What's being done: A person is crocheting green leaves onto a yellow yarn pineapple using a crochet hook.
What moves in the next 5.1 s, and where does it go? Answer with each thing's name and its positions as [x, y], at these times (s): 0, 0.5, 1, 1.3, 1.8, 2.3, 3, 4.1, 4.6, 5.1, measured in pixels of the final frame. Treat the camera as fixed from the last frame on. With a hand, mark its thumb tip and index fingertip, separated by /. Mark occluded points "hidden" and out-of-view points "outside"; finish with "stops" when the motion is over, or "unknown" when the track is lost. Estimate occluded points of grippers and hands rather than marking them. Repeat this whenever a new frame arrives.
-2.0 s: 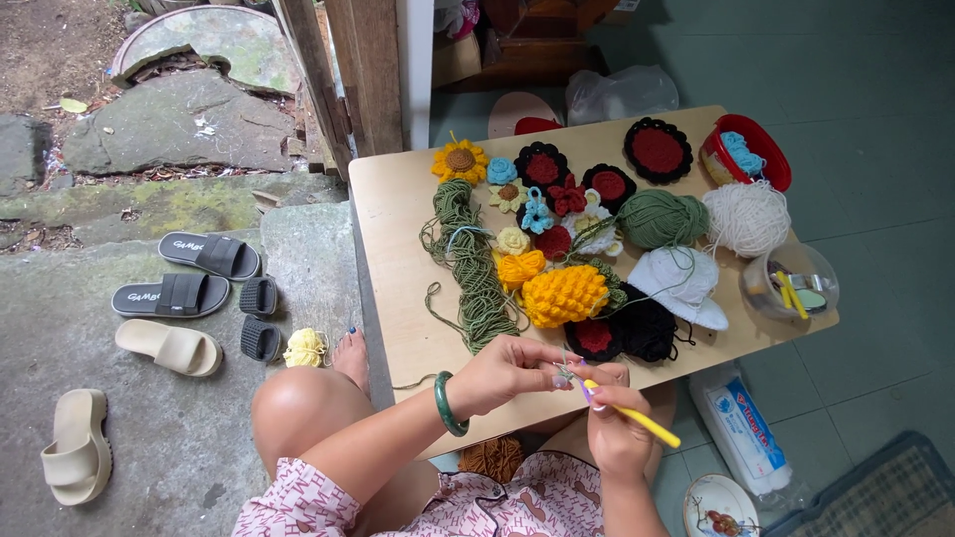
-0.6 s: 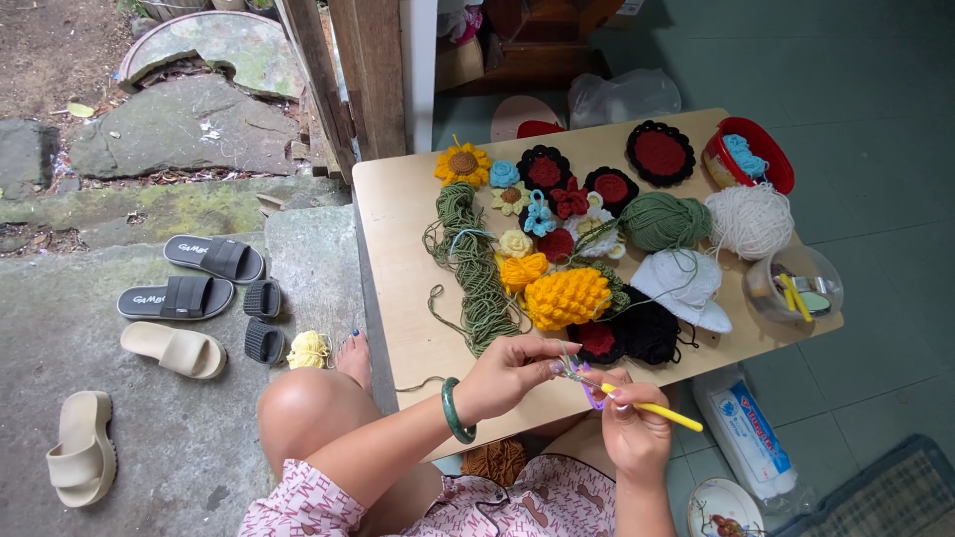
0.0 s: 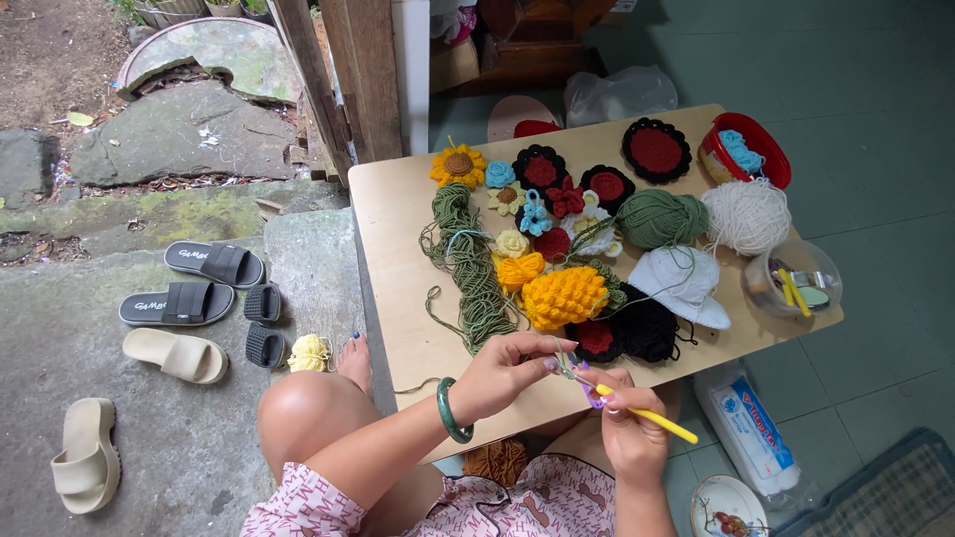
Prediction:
yellow crochet hook: [646, 413] [632, 421] [634, 415] [597, 428] [624, 420] [629, 422] [643, 417] [637, 405] [598, 424] [645, 415]
small green crochet leaf piece: [564, 364] [569, 372] [565, 378] [570, 367] [567, 375] [558, 369] [554, 378] [556, 386] [565, 357] [568, 368]
left hand: [549, 368]/[570, 349] [564, 386]/[580, 358] [562, 383]/[575, 364] [564, 376]/[573, 343] [554, 382]/[574, 349] [546, 373]/[567, 349] [541, 378]/[565, 364] [538, 382]/[567, 371] [556, 365]/[569, 335] [552, 374]/[575, 345]
right hand: [607, 407]/[607, 407] [596, 411]/[594, 410] [598, 407]/[595, 409] [567, 400]/[568, 401] [589, 411]/[588, 415] [587, 411]/[590, 416] [611, 413]/[608, 418] [605, 407]/[602, 409] [569, 395]/[568, 391] [609, 408]/[609, 411]

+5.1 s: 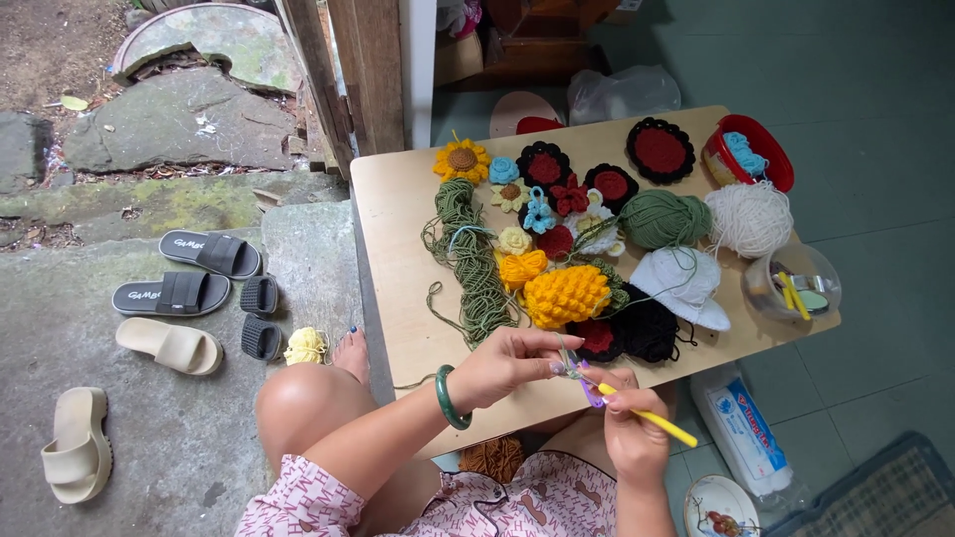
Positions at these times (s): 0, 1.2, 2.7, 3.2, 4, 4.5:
yellow crochet hook: [646, 413] [595, 430] [654, 415] [636, 412] [592, 422] [646, 412]
left hand: [553, 371]/[576, 342] [568, 375]/[581, 340] [547, 378]/[574, 358] [551, 386]/[578, 363] [563, 369]/[580, 339] [550, 374]/[578, 353]
right hand: [609, 406]/[610, 409] [569, 396]/[570, 398] [626, 416]/[623, 416] [600, 408]/[598, 404] [571, 390]/[566, 388] [615, 408]/[611, 414]

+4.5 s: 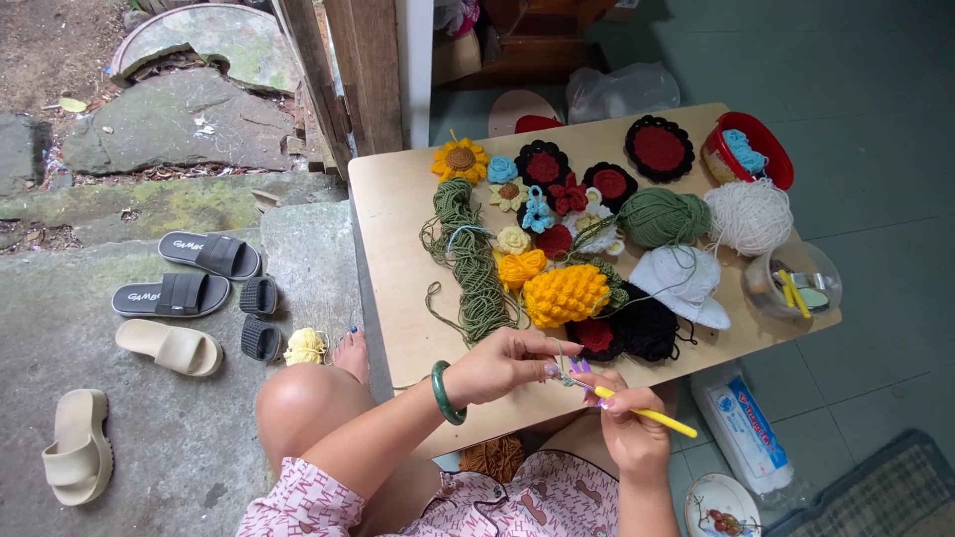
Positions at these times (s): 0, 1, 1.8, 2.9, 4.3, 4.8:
yellow crochet hook: [645, 412] [601, 426] [638, 426] [643, 408] [635, 426] [624, 430]
left hand: [548, 374]/[577, 353] [563, 373]/[578, 339] [545, 388]/[578, 358] [545, 385]/[577, 369] [567, 388]/[592, 353] [569, 377]/[585, 347]
right hand: [613, 408]/[610, 414] [572, 398]/[573, 397] [599, 418]/[601, 424] [616, 411]/[607, 413] [594, 410]/[597, 413] [584, 408]/[589, 412]

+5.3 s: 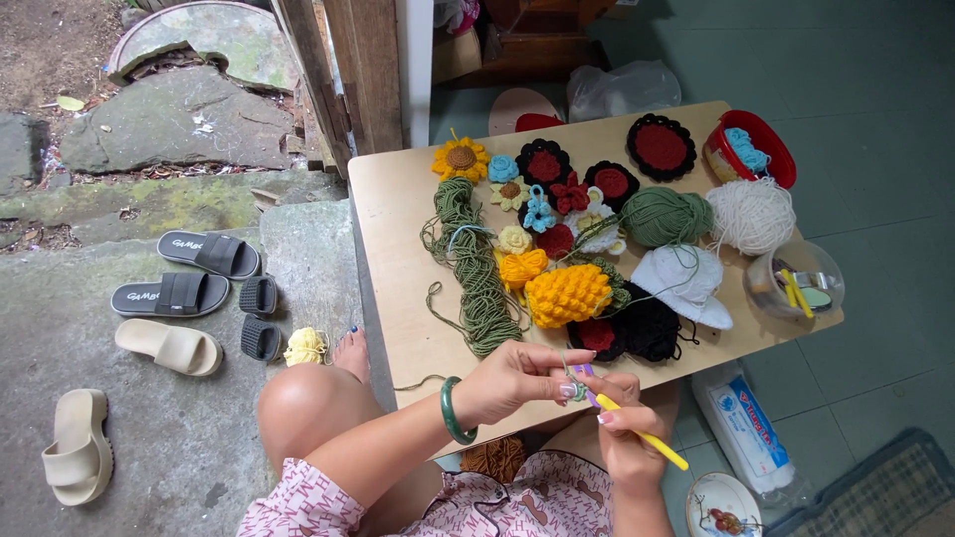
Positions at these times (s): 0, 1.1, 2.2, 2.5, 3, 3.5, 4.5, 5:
yellow crochet hook: [640, 430] [628, 426] [617, 431] [648, 426] [626, 427] [618, 433] [630, 426] [643, 418]
small green crochet leaf piece: [576, 389] [566, 394] [576, 376] [565, 387] [571, 384] [569, 384] [556, 382] [551, 392]
left hand: [563, 391]/[586, 355] [553, 402]/[583, 377] [561, 382]/[586, 346] [549, 390]/[584, 363] [557, 389]/[588, 360] [564, 388]/[583, 366] [543, 382]/[571, 352] [540, 388]/[572, 369]
right hand: [605, 422]/[605, 428] [594, 421]/[594, 422] [584, 410]/[581, 414] [616, 421]/[618, 430] [588, 415]/[587, 418] [577, 420]/[579, 421] [592, 415]/[592, 423] [615, 417]/[615, 425]

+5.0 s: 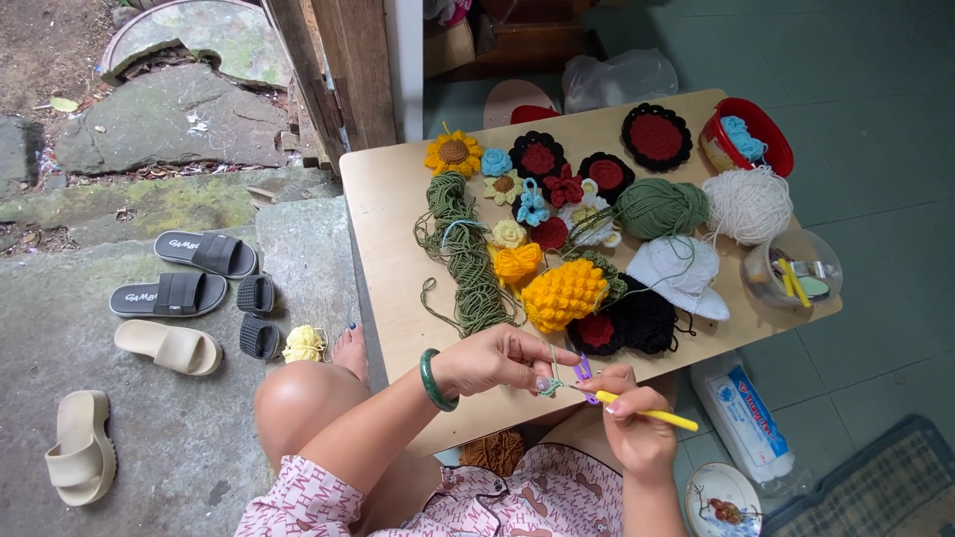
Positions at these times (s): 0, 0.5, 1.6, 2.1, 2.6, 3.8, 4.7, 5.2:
yellow crochet hook: [643, 410] [622, 354] [530, 267] [541, 271] [543, 271] [610, 340] [594, 402] [616, 382]
small green crochet leaf piece: [551, 385] [559, 371] [542, 324] [539, 327] [534, 329] [560, 351] [548, 371] [564, 365]
left hand: [539, 381]/[571, 361] [550, 375]/[555, 372] [537, 311]/[538, 313] [535, 323]/[532, 320] [531, 327]/[530, 323] [552, 356]/[558, 359] [544, 382]/[572, 332] [537, 369]/[567, 335]
right hand: [614, 409]/[614, 417] [599, 364]/[598, 350] [528, 334]/[524, 352] [520, 350]/[523, 358] [509, 379]/[507, 381] [586, 352]/[581, 342] [552, 382]/[561, 375] [584, 382]/[594, 370]

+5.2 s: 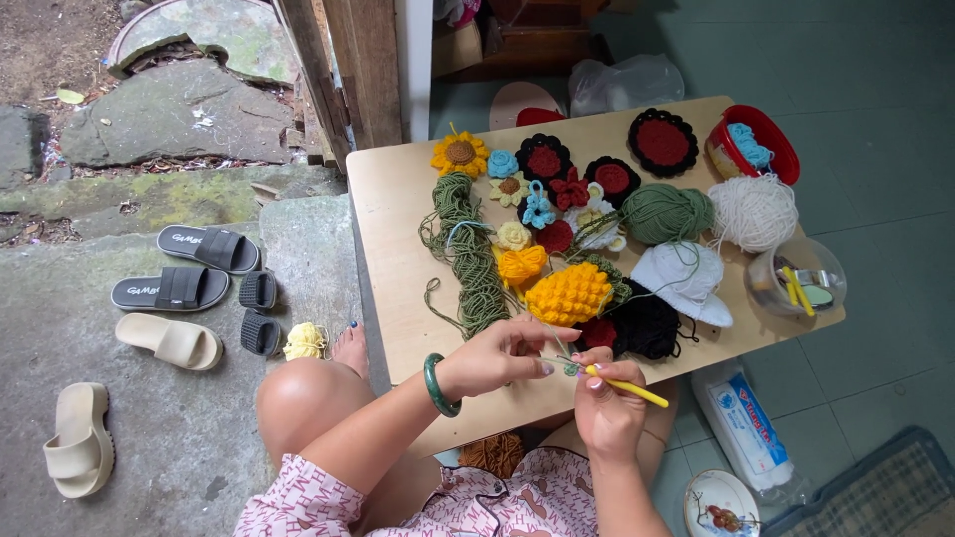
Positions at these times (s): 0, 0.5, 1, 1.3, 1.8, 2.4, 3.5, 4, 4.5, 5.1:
yellow crochet hook: [622, 385] [623, 398] [610, 404] [616, 404] [626, 403] [622, 411] [626, 398] [620, 385] [627, 396] [628, 415]
right hand: [589, 385]/[600, 372] [586, 385]/[596, 379] [572, 392]/[585, 386] [579, 393]/[590, 386] [590, 395]/[602, 388] [587, 399]/[597, 392] [595, 394]/[604, 387] [612, 392]/[615, 383] [601, 395]/[608, 384] [593, 404]/[600, 399]

